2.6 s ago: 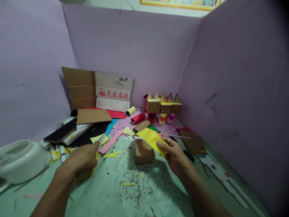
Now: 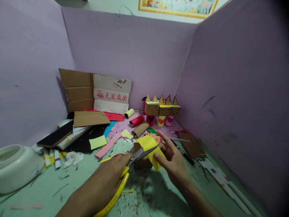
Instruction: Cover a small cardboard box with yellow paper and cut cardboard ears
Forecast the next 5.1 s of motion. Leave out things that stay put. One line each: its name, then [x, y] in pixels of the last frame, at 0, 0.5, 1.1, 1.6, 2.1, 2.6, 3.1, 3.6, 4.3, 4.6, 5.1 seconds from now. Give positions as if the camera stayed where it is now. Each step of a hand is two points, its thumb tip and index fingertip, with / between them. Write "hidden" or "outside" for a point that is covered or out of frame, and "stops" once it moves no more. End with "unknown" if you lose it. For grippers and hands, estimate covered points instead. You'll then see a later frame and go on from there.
red and yellow scissors: [129, 165] [130, 165] [129, 166] [127, 166] [127, 165] [95, 151] [96, 156] stops
yellow paper rectangle: [152, 151] [151, 153] [151, 153] [151, 153] [153, 156] [155, 157] [160, 149] [159, 149] [149, 155] [146, 149] [145, 152]
long yellow paper strip: hidden hidden hidden hidden [142, 142] [142, 142] [142, 142] [141, 142] [111, 136] stops
left hand: [128, 172]/[136, 167] [130, 170]/[136, 168] [129, 172]/[135, 173] [128, 173]/[135, 173] [130, 169]/[136, 171] [97, 151]/[95, 152] [132, 142]/[130, 142] [139, 139]/[134, 145] [147, 152]/[145, 155] [141, 147]/[138, 152] [139, 151]/[135, 146]
right hand: [154, 152]/[157, 132] [152, 155]/[155, 133] [152, 154]/[156, 133] [153, 155]/[155, 133] [152, 154]/[153, 133] [153, 151]/[155, 150] [159, 146]/[157, 141] [159, 146]/[159, 142] [151, 156]/[150, 144] [154, 150]/[154, 142] [152, 153]/[153, 144]

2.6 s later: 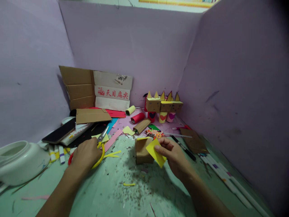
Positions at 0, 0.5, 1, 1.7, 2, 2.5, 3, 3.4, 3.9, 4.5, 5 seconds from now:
yellow paper rectangle: [156, 153] [162, 145] [161, 144] [151, 151] [147, 145] [147, 148] [146, 149] [147, 150] stops
long yellow paper strip: [143, 139] [143, 139] [143, 139] [113, 133] stops
left hand: [99, 147]/[97, 147] [133, 138]/[132, 138] [140, 135]/[136, 141] [149, 147]/[146, 151] [143, 143]/[140, 147] [141, 147]/[136, 141] [140, 148]/[137, 143] [140, 148]/[137, 143] [140, 149]/[135, 145] [139, 144]/[134, 145] [112, 135]/[110, 132]
right hand: [155, 147]/[157, 146] [160, 142]/[158, 137] [160, 142]/[160, 138] [152, 152]/[151, 139] [156, 145]/[155, 137] [154, 149]/[155, 140] [154, 150]/[154, 140] [153, 152]/[154, 141] [153, 151]/[153, 142] [153, 149]/[153, 142] [155, 142]/[158, 137]

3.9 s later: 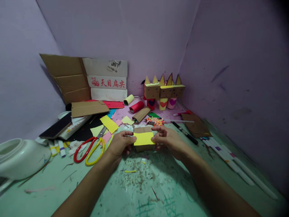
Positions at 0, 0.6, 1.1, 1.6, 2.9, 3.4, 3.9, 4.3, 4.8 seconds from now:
long yellow paper strip: [109, 124] [109, 124] [108, 124] [104, 119] [148, 132] [148, 127] [148, 129] [146, 127] [142, 125]
left hand: [138, 137]/[133, 134] [136, 133]/[132, 134] [109, 127]/[106, 123] [105, 123]/[108, 124] [83, 130]/[81, 126] [134, 123]/[133, 130] [100, 118]/[95, 110] [134, 129]/[129, 136] [121, 131]/[127, 125]
right hand: [151, 139]/[152, 130] [151, 137]/[152, 130] [153, 129]/[157, 124] [155, 128]/[158, 123] [161, 125]/[162, 131] [161, 125]/[162, 132] [161, 124]/[163, 132] [159, 124]/[160, 131] [164, 127]/[158, 121]

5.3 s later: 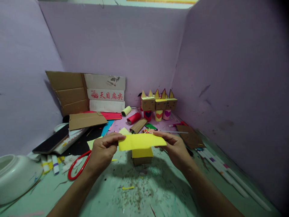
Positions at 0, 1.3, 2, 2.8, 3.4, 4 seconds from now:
left hand: [120, 145]/[125, 139] [132, 141]/[127, 145] stops
right hand: [156, 140]/[154, 135] [159, 134]/[164, 141] [159, 135]/[164, 141] [160, 139]/[163, 141] [159, 143]/[161, 146] [157, 139]/[158, 136]

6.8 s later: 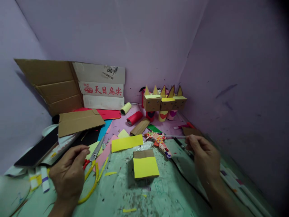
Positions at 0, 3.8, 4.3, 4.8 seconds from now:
left hand: [87, 150]/[88, 150] [142, 183]/[134, 149] stops

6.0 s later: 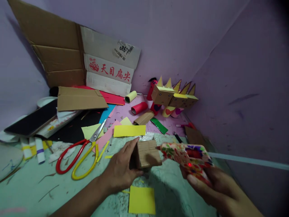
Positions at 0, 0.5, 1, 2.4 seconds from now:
floral patterned glue gun: [187, 157] hidden hidden [174, 161]
left hand: [143, 171]/[139, 138] [144, 173]/[141, 139] [140, 173]/[143, 142] [136, 172]/[140, 141]

